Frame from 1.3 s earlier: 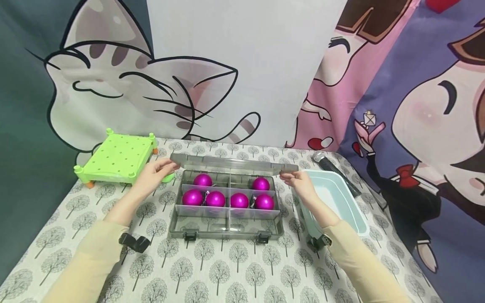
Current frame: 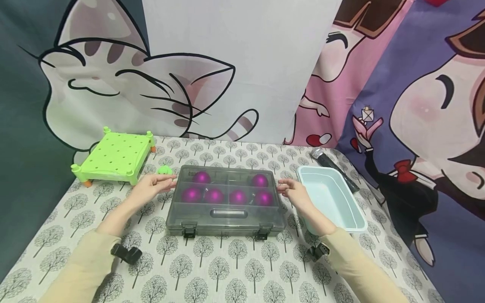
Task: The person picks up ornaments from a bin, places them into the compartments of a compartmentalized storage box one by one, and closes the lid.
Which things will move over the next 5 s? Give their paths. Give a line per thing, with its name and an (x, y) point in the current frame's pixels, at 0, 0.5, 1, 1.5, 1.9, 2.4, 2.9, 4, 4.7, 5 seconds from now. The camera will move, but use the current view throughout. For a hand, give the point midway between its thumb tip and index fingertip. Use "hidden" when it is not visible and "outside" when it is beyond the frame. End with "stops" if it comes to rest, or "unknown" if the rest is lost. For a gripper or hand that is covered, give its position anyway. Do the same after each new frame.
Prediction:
left hand: (172, 178) (174, 179) (185, 189) (185, 216) (184, 230) (187, 234) (186, 234) (186, 235) (189, 228) (189, 229)
right hand: (283, 188) (276, 178) (227, 195) (193, 223) (194, 225) (196, 225) (196, 225) (193, 228) (191, 224) (192, 223)

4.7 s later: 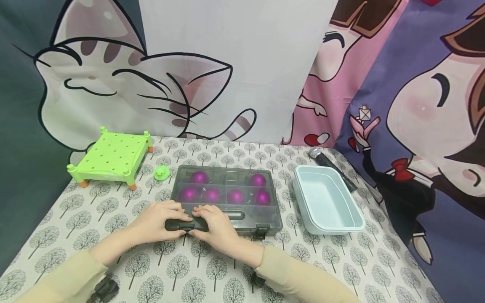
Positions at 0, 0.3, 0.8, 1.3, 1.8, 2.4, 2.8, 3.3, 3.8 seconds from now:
left hand: (186, 228) (186, 229) (187, 229) (196, 221) (233, 209) (256, 228) (257, 230) stops
right hand: (189, 224) (189, 223) (190, 224) (207, 218) (247, 211) (265, 221) (265, 224) (264, 229) (262, 230)

